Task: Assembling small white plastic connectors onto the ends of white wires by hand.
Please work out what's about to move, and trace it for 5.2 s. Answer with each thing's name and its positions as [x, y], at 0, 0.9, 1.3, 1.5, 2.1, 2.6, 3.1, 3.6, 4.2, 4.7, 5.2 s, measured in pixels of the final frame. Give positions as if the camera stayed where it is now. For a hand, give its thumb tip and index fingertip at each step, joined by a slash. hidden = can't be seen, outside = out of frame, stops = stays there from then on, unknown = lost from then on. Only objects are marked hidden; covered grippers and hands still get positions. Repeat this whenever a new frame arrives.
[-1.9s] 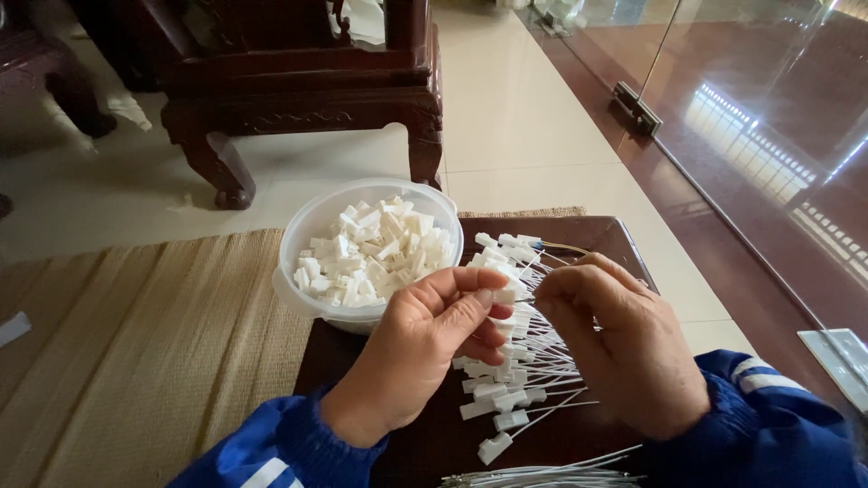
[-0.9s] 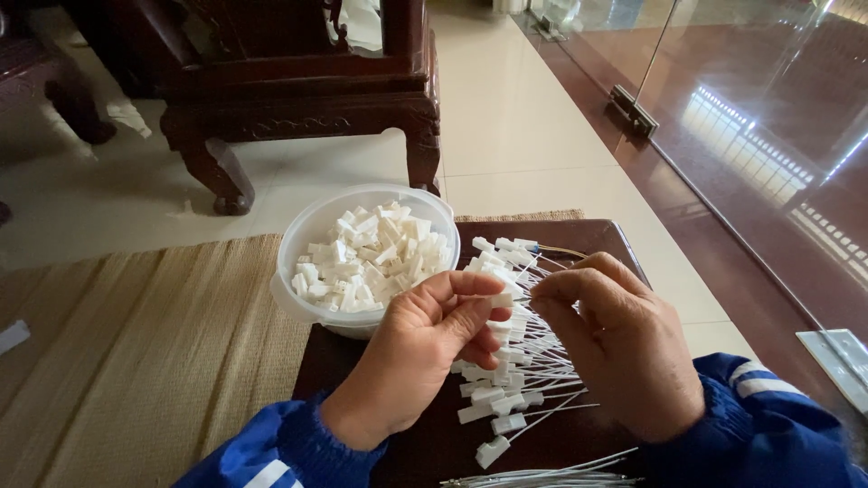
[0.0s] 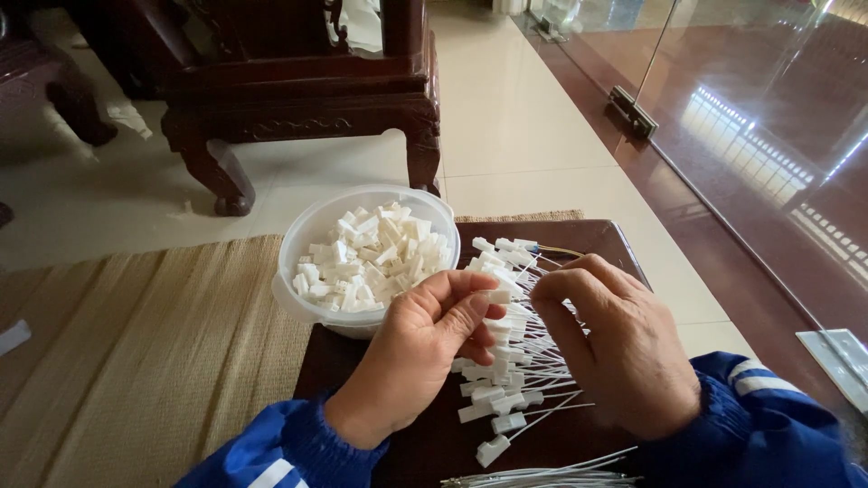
left hand: [488, 297]/[498, 290] [490, 297]/[497, 292] [486, 295]/[491, 291] [480, 293]/[490, 288] [489, 300]/[496, 294] [496, 310]/[506, 300] [493, 308]/[506, 302] [492, 304]/[503, 297] [494, 306]/[504, 300] [477, 298]/[488, 278] [429, 269]/[421, 249]
right hand: [539, 299]/[539, 300] [540, 304]/[542, 308] [548, 304]/[549, 309] [547, 305]/[547, 309] [538, 301]/[544, 311] [527, 311]/[533, 315] [527, 313]/[536, 312] [535, 308]/[536, 310] [530, 315]/[532, 319] [529, 308]/[531, 308] [507, 347]/[508, 325]

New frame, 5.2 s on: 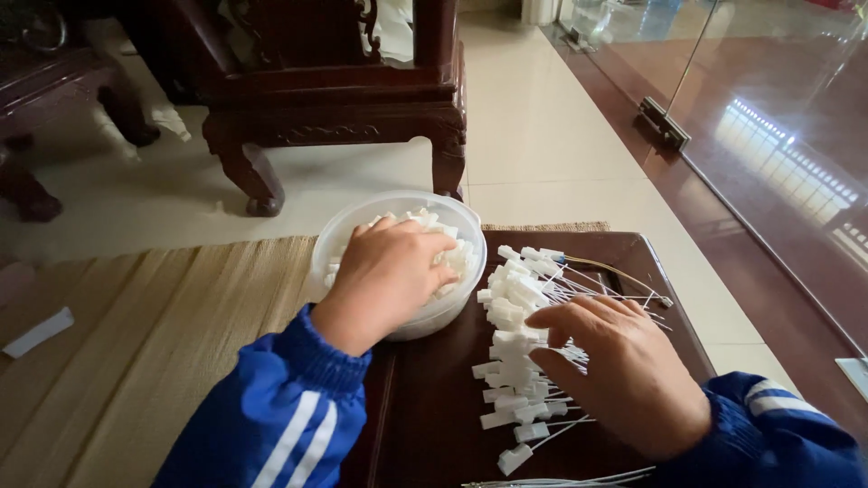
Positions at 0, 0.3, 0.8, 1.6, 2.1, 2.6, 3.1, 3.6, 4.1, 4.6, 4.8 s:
small white plastic connector: hidden hidden hidden [517, 297] [526, 304] [534, 309] [544, 317] [539, 317] [544, 320] [531, 320] [525, 326]
left hand: [456, 274]/[449, 255] [450, 261]/[446, 263] [435, 246]/[453, 235] [510, 295]/[524, 285] [518, 300]/[525, 291] [522, 308]/[530, 298] [533, 319]/[532, 311] [533, 318]/[535, 300] [537, 322]/[539, 306] [424, 237]/[436, 210] [417, 240]/[435, 212]
right hand: [532, 354]/[534, 332] [543, 457]/[559, 441] [532, 480]/[551, 478] [565, 346]/[551, 340] [568, 339]/[563, 340] [575, 327]/[573, 331] [567, 327]/[567, 332] [567, 325]/[568, 331] [565, 327]/[569, 331] [551, 325]/[555, 331] [544, 328]/[548, 331]

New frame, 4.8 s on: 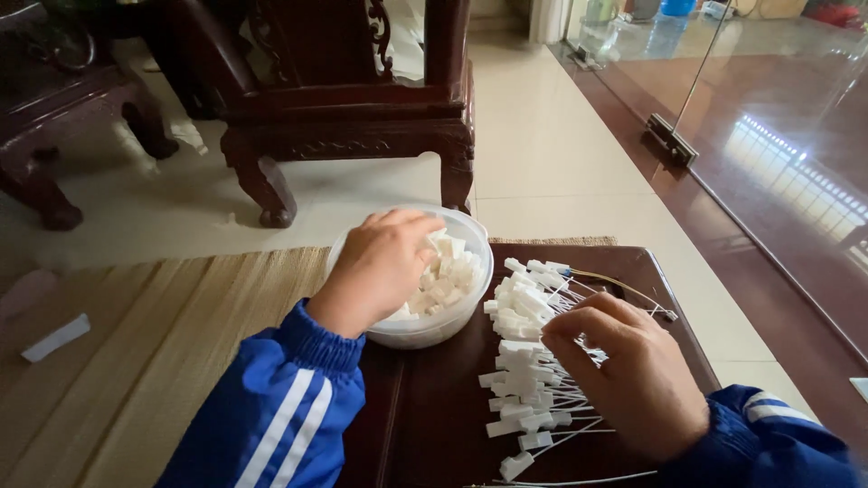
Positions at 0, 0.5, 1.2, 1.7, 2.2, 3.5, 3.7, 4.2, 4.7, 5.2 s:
small white plastic connector: hidden hidden hidden hidden [545, 307] [535, 317] [537, 318] [538, 322] [545, 326] [549, 332]
thin white wire: hidden hidden hidden hidden [567, 301] [563, 320] [562, 321] [555, 333] [561, 331] [564, 334]
left hand: [426, 250]/[443, 223] [439, 271]/[462, 264] [425, 252]/[443, 264] [418, 262]/[442, 279] [548, 318]/[557, 291] [530, 326]/[544, 309] [532, 327]/[544, 310] [535, 328]/[545, 311] [541, 337]/[548, 315] [543, 343]/[552, 322]
right hand: [547, 336]/[551, 339] [545, 338]/[542, 335] outside/[568, 487] outside/[552, 487] [585, 334]/[571, 321] [576, 326]/[574, 323] [575, 327]/[575, 324] [567, 338]/[566, 335] [567, 336]/[567, 330] [571, 337]/[578, 344]

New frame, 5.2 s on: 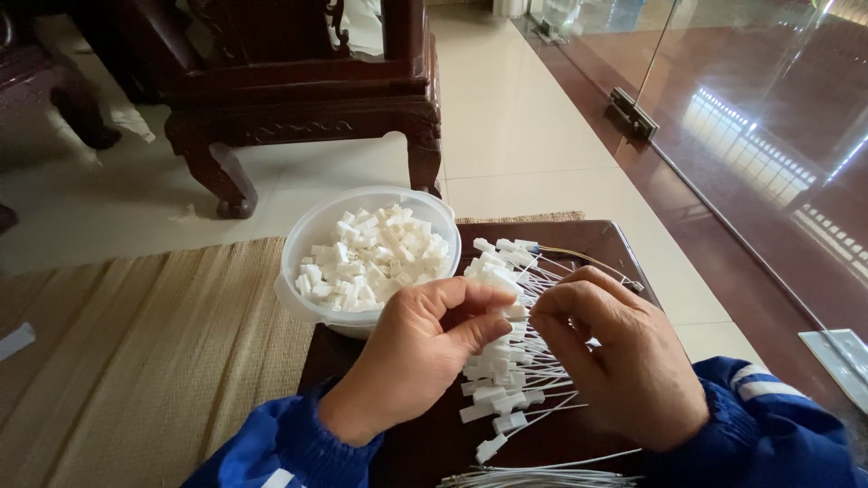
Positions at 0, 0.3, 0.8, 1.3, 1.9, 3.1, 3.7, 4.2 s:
small white plastic connector: [515, 312] [515, 313] [502, 298] hidden hidden hidden hidden hidden
small white plastic connector: hidden hidden hidden hidden hidden [506, 286] [486, 275] [501, 287]
left hand: [510, 324]/[518, 302] [512, 325]/[516, 303] [395, 264]/[397, 231] [378, 252]/[406, 245] [392, 256]/[419, 270] [503, 295]/[512, 278] [488, 282]/[497, 266] [501, 296]/[505, 275]
right hand: [537, 316]/[544, 323] [533, 315]/[542, 321] [525, 303]/[527, 304] [526, 331]/[533, 326] [516, 467]/[547, 458] [542, 314]/[542, 311] stops

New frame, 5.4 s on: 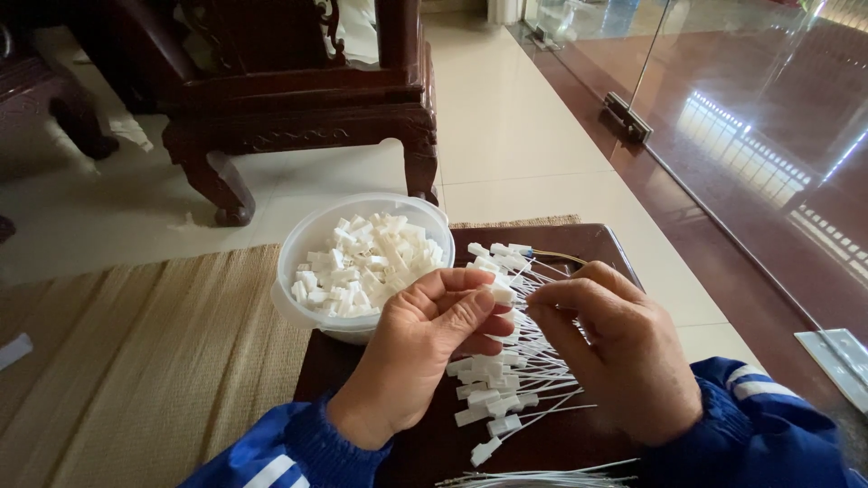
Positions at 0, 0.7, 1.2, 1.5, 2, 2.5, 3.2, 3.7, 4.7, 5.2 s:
small white plastic connector: [500, 294] [502, 301] [492, 294] [503, 301] [509, 309] [489, 311] [480, 333] hidden hidden hidden
thin white wire: [522, 305] [524, 308] [525, 306] [527, 309] [525, 315] [506, 310] [502, 331] hidden hidden hidden
left hand: [491, 295]/[494, 285] [493, 302]/[499, 289] [483, 292]/[489, 279] [494, 299]/[496, 288] [501, 308]/[503, 293] [423, 264]/[420, 220] [384, 282]/[390, 265] [382, 274]/[357, 294] [498, 332]/[508, 322] [476, 300]/[490, 292]
right hand: [533, 314]/[532, 305] [534, 314]/[536, 312] [542, 309]/[542, 312] [536, 309]/[540, 312] [530, 317]/[534, 321] [510, 308]/[513, 305] [496, 336]/[491, 327] [526, 454]/[544, 449] [529, 483]/[548, 485] [544, 346]/[526, 320]

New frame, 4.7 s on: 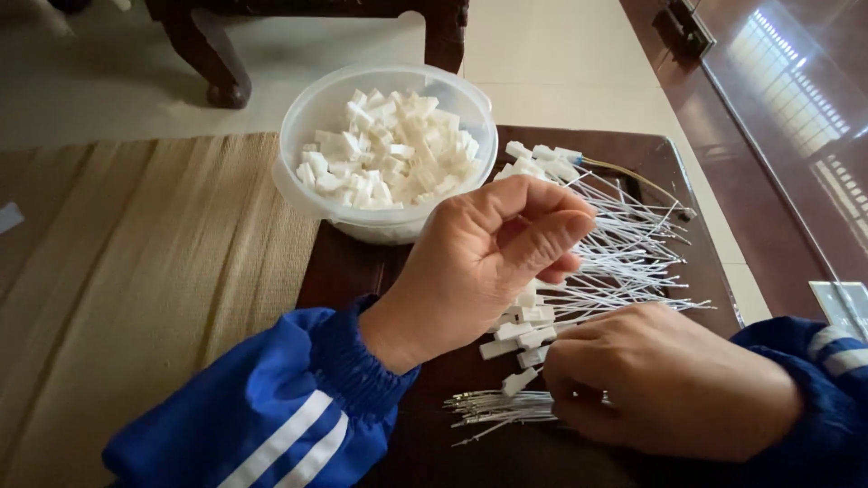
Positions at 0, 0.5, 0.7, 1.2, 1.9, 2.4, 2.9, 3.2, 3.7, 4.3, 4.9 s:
small white plastic connector: hidden [534, 185] [546, 179] [529, 206] [523, 183] [523, 182] [536, 185] [533, 201] [543, 187] [552, 206] [553, 218]
thin white wire: hidden [582, 220] [587, 208] [559, 213] [576, 195] [577, 205] [586, 202] [584, 201] [592, 194] [590, 207] [585, 219]
left hand: [581, 236]/[586, 227] [547, 195]/[563, 188] [542, 194]/[563, 184] [541, 197]/[542, 188] [528, 180]/[536, 165] [519, 175]/[530, 159] [520, 167]/[522, 180] [525, 177]/[550, 163] [540, 199]/[547, 177] [546, 209]/[563, 188] [542, 219]/[544, 206]
right hand: [561, 404]/[583, 409] [609, 263]/[590, 231] [627, 228]/[597, 217] [580, 215]/[582, 219] [590, 208]/[588, 194] [591, 213]/[588, 206] [599, 213]/[606, 203] [602, 208]/[601, 206] [615, 201]/[612, 191] [609, 207]/[605, 201] [604, 217]/[601, 215]

